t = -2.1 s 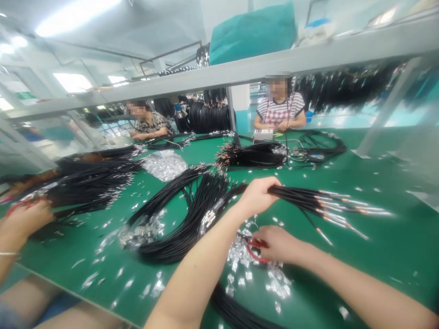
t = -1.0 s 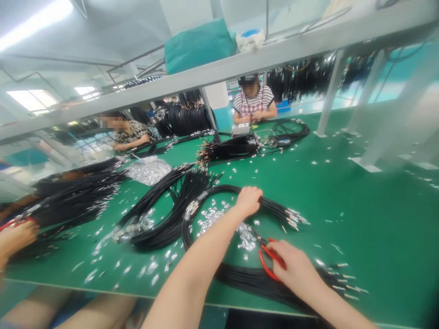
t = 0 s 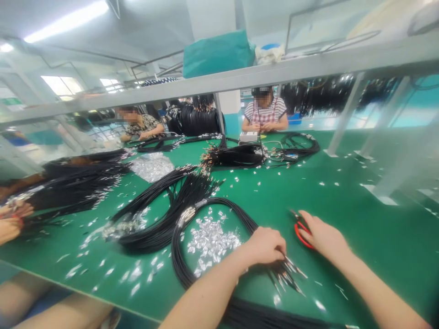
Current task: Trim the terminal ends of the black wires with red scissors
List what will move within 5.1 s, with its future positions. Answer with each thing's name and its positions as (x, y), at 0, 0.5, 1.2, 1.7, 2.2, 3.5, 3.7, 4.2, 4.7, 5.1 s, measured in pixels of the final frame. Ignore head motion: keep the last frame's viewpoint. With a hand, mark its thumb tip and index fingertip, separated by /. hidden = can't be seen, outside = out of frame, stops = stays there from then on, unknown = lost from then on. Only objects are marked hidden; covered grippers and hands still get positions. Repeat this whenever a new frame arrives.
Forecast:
red scissors: (302, 229) (300, 236) (281, 209) (278, 208) (275, 207) (279, 206) (277, 208) (275, 208) (274, 209) (273, 211)
single black wire: (274, 250) (253, 210) (265, 213) (262, 213) (261, 210) (262, 208) (261, 208) (260, 209) (261, 210) (255, 205)
left hand: (284, 258)/(283, 256) (260, 207)/(260, 206) (271, 214)/(268, 214) (266, 209)/(264, 215) (265, 207)/(263, 212) (266, 207)/(265, 213) (264, 207)/(263, 212) (264, 208)/(264, 215) (266, 209)/(261, 215) (258, 202)/(257, 208)
right hand: (300, 227)/(300, 219) (300, 228)/(295, 220) (270, 202)/(274, 196) (265, 203)/(265, 196) (265, 200)/(268, 194) (266, 201)/(270, 196) (265, 201)/(268, 196) (264, 201)/(267, 197) (264, 201)/(268, 198) (261, 205)/(265, 201)

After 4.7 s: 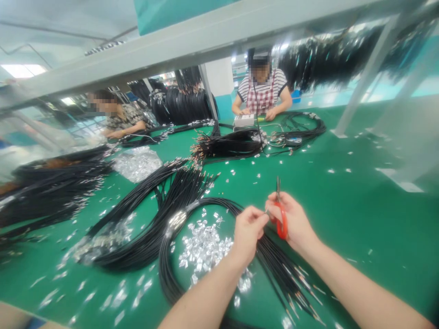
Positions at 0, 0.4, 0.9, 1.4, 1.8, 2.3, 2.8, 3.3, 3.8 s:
red scissors: (281, 214) (279, 216) (274, 224) (275, 224) (287, 217) (284, 223) (284, 220) (270, 244) (265, 250)
single black wire: (263, 216) (255, 209) (251, 207) (253, 207) (261, 211) (261, 218) (263, 214) (243, 212) (235, 215)
left hand: (270, 215)/(264, 220) (260, 206)/(259, 212) (254, 204)/(251, 213) (254, 206)/(251, 214) (264, 212)/(262, 219) (268, 223)/(264, 233) (268, 216)/(265, 218) (247, 204)/(245, 203) (233, 211)/(231, 210)
right hand: (267, 205)/(272, 199) (263, 209)/(267, 202) (260, 220)/(263, 215) (263, 218)/(263, 213) (267, 207)/(268, 198) (264, 214)/(268, 211) (265, 208)/(270, 204) (251, 231)/(255, 227) (246, 238)/(247, 233)

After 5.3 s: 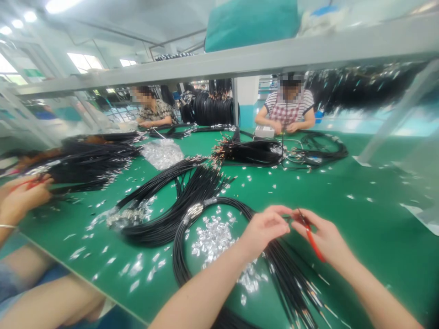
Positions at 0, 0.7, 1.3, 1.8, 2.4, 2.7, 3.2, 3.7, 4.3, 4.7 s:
red scissors: (311, 237) (327, 256) (318, 260) (326, 248) (310, 244) (306, 245) (307, 248) (305, 246) stops
single black wire: (288, 217) (295, 226) (285, 228) (280, 224) stops
left hand: (290, 229)/(288, 232) (303, 231)/(297, 235) (298, 231)/(287, 236) (290, 221)/(286, 220) (290, 225)/(285, 229) (293, 227)/(287, 232) (291, 226)/(287, 232) (288, 227)/(279, 228) (285, 229)/(280, 228) (284, 228)/(281, 230)
right hand: (295, 224)/(294, 217) (313, 238)/(317, 240) (313, 241)/(319, 253) (311, 235)/(320, 239) (307, 233)/(307, 237) (307, 234)/(306, 237) (308, 236)/(309, 245) (303, 233)/(306, 238) (302, 235)/(303, 235) (304, 235)/(305, 240)

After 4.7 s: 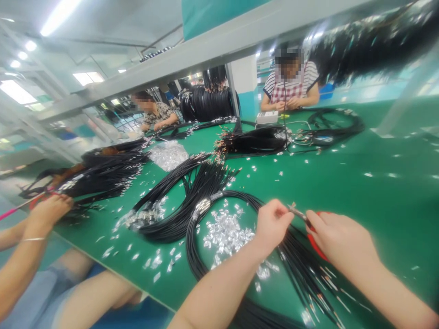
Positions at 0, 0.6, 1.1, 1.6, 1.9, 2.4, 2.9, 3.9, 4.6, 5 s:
red scissors: (311, 230) (336, 227) (285, 217) (285, 226) (299, 225) (330, 255) (336, 260) (416, 247) (328, 214) (317, 207)
single black wire: (287, 211) (279, 204) (270, 207) (269, 211) (281, 212) (290, 213) (295, 217) (288, 212) hidden hidden
single black wire: hidden hidden hidden hidden hidden hidden hidden (329, 256) (299, 217) (293, 211)
left hand: (291, 215)/(287, 217) (287, 207)/(286, 210) (270, 205)/(267, 202) (267, 205)/(269, 208) (280, 210)/(282, 211) (297, 209)/(291, 215) (302, 214)/(297, 220) (335, 260)/(337, 258) (307, 218)/(303, 220) (296, 209)/(293, 211)
right hand: (313, 221)/(315, 225) (308, 214)/(313, 216) (269, 211)/(277, 210) (267, 216)/(278, 216) (280, 214)/(291, 211) (301, 247)/(313, 253) (314, 236)/(312, 252) (390, 236)/(390, 220) (309, 208)/(311, 196) (301, 198)/(304, 190)

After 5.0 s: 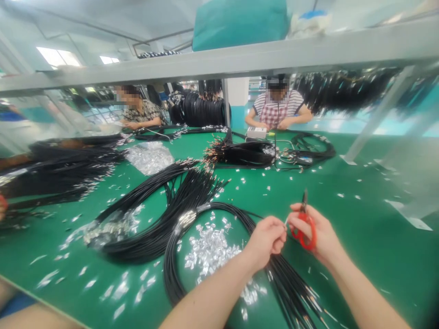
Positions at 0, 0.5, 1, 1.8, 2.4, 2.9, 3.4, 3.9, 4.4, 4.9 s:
red scissors: (304, 224) (306, 230) (300, 229) (298, 227) (292, 238) (304, 236) (308, 235) (310, 238) (303, 239) (307, 234)
single black wire: (283, 228) (284, 231) (280, 226) (278, 225) (271, 219) (272, 221) (282, 230) stops
left hand: (286, 226)/(282, 227) (290, 229)/(285, 234) (285, 226)/(282, 234) (283, 224)/(278, 228) (277, 218)/(274, 223) (272, 214)/(270, 219) (287, 231)/(283, 236) (289, 233)/(282, 238) (284, 231)/(285, 240) (288, 234)/(281, 235)
right hand: (291, 215)/(292, 207) (290, 225)/(293, 215) (288, 221)/(292, 213) (284, 222)/(289, 215) (276, 237)/(280, 223) (283, 229)/(285, 222) (289, 223)/(292, 217) (291, 227)/(294, 220) (286, 225)/(291, 221) (288, 221)/(292, 218)

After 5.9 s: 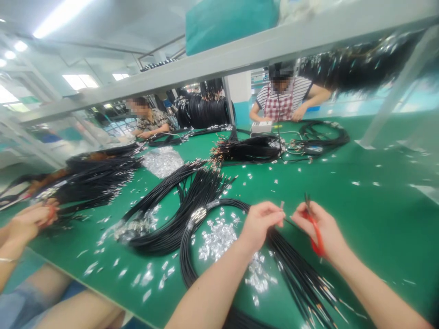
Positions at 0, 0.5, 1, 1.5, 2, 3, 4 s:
red scissors: (313, 228) (297, 239) (299, 239) (307, 246) (308, 249) (321, 246) (310, 232)
single black wire: (283, 217) (275, 217) (279, 216) (272, 209) (276, 209) (283, 214) (280, 216)
left hand: (284, 213)/(281, 216) (280, 210)/(277, 215) (276, 207)/(277, 209) (274, 206)/(273, 211) (274, 205)/(275, 210) (288, 213)/(287, 213) (286, 220)/(282, 220)
right hand: (289, 217)/(297, 218) (277, 224)/(285, 223) (278, 226)/(287, 226) (283, 231)/(294, 243) (283, 231)/(292, 248) (299, 235)/(299, 228) (313, 226)/(312, 231)

